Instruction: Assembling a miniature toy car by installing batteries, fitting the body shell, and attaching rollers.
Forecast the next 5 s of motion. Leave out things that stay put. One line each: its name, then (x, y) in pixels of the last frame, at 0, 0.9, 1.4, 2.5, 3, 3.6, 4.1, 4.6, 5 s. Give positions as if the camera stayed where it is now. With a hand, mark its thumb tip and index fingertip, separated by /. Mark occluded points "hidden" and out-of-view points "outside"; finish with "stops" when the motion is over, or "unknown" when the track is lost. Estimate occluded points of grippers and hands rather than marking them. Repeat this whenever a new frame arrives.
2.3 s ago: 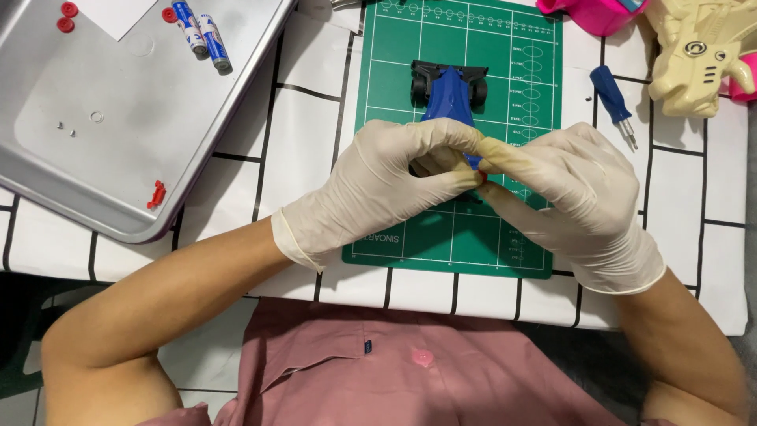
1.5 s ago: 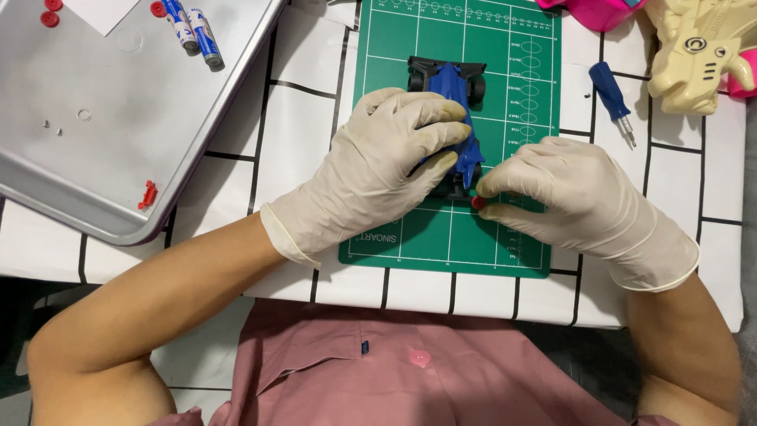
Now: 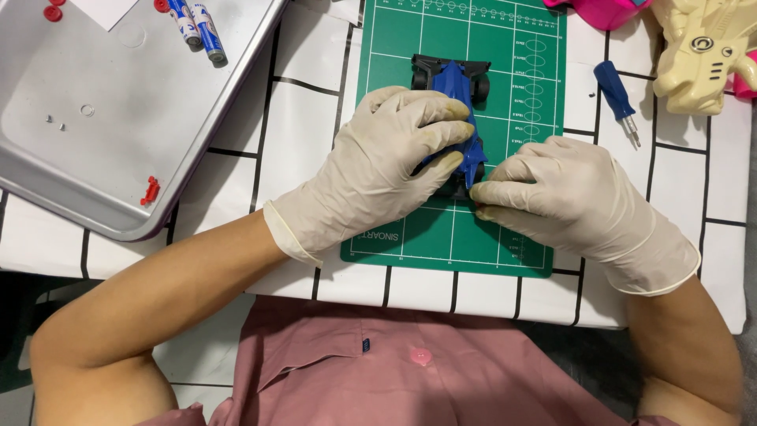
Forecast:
blue toy car: (453, 124) (453, 125) (453, 125) (446, 125) (449, 102) (447, 99) (449, 120) (448, 124) (450, 128)
red roller: hidden (479, 202) (478, 202) (456, 205) stops
left hand: (463, 154)/(470, 130) (462, 147)/(469, 127) (460, 152)/(469, 131) (455, 175)/(468, 127) (448, 141)/(463, 98) (444, 139)/(454, 85) (448, 160)/(457, 116) (445, 166)/(460, 119) (440, 170)/(460, 129)
right hand: (475, 202)/(477, 190) (477, 205)/(478, 184) (480, 201)/(477, 183) (489, 160)/(477, 150) (450, 191)/(442, 188) (441, 187)/(450, 192) (477, 173)/(479, 166) (484, 162)/(492, 150) (491, 170)/(515, 154)

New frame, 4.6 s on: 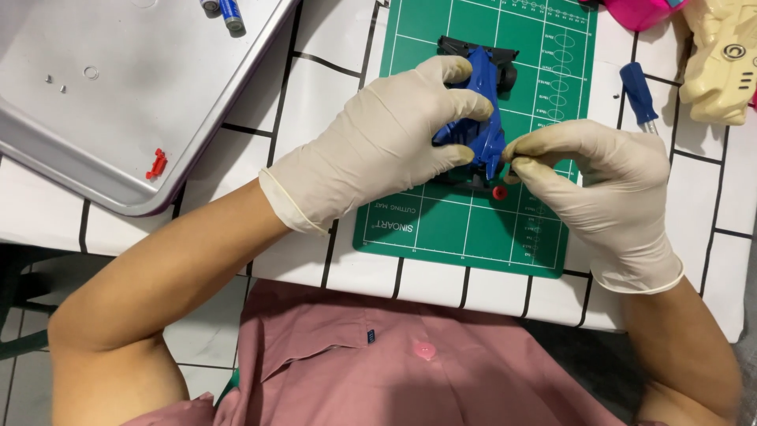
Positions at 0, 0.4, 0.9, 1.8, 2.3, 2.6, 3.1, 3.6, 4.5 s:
blue toy car: (475, 115) (477, 120) (476, 126) (475, 125) (472, 130) (471, 132) stops
left hand: (468, 159)/(488, 111) (462, 163)/(487, 121) (455, 185)/(490, 134) (450, 174)/(475, 136) (486, 97)/(488, 17) (486, 117)/(486, 48) (486, 119)/(490, 41) (488, 117)/(484, 42) (487, 117)/(473, 46)
right hand: (512, 158)/(523, 146) (518, 166)/(548, 151) (494, 198)/(500, 161) (481, 182)/(494, 160) (483, 186)/(490, 162) (484, 187)/(491, 165) (483, 186)/(489, 166) (482, 186)/(488, 166) (481, 175)/(478, 166)

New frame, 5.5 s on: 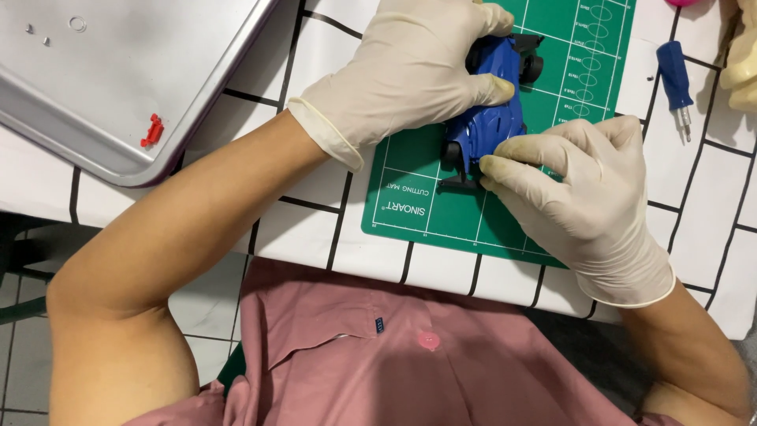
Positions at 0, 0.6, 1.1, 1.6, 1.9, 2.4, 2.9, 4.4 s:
left hand: (513, 95)/(508, 18) (513, 91)/(506, 21) (515, 92)/(504, 27) (518, 91)/(506, 18) (519, 90)/(505, 19) (519, 93)/(505, 21) (520, 94)/(505, 15) (460, 2)/outside
right hand: (483, 152)/(486, 165) (493, 142)/(498, 163) (497, 143)/(502, 176) (488, 145)/(515, 187) (488, 148)/(508, 183) (487, 149)/(510, 188) (480, 160)/(503, 175) (633, 91)/(620, 76)

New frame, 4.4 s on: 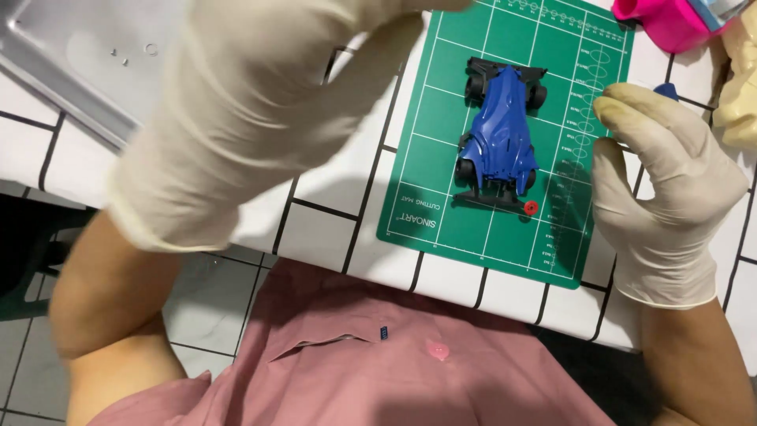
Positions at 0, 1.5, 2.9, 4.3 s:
red roller: hidden hidden (585, 125) (560, 69)
left hand: (461, 42)/(455, 17) outside (584, 126)/(595, 88) (517, 117)/(526, 34)
right hand: (616, 121)/(603, 108) (611, 118)/(599, 106) (584, 130)/(663, 84) (555, 76)/(595, 9)

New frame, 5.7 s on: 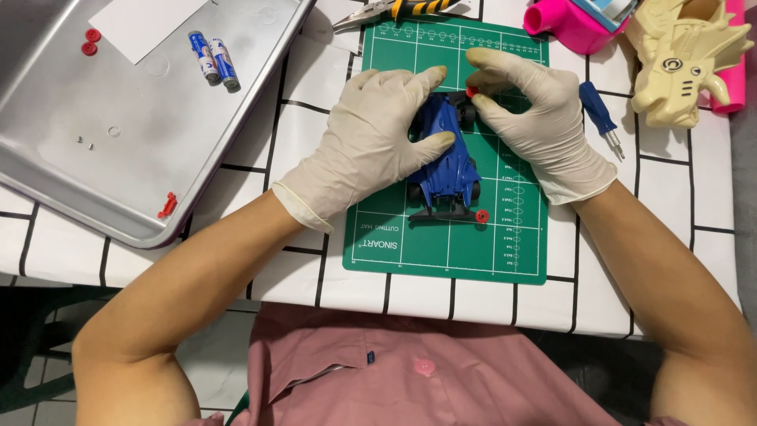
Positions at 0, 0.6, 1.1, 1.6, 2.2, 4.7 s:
left hand: (452, 140)/(440, 68) (454, 143)/(440, 68) (455, 143)/(440, 71) (455, 142)/(442, 72) (455, 146)/(442, 72) outside/(107, 29)
right hand: (474, 93)/(472, 55) (476, 84)/(475, 77) (480, 89)/(476, 76) (475, 89)/(469, 78) (472, 99)/(465, 85) (523, 68)/outside

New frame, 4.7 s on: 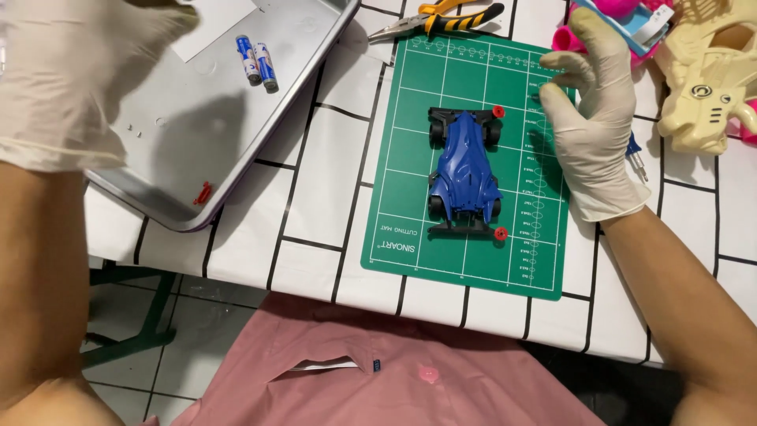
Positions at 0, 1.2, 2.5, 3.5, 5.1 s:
red roller: hidden (431, 75) (410, 105) (418, 108) (426, 108)
red roller: (151, 34) (151, 34) (151, 34) (151, 34) (250, 43)
left hand: (194, 2)/(169, 28) (440, 79)/(437, 40) (454, 165)/(409, 77) (454, 165)/(411, 78) (246, 29)/(224, 24)
right hand: (549, 85)/(579, 20) (446, 76)/(445, 22) (427, 111)/(393, 52) (429, 100)/(394, 55) (506, 130)/(500, 105)

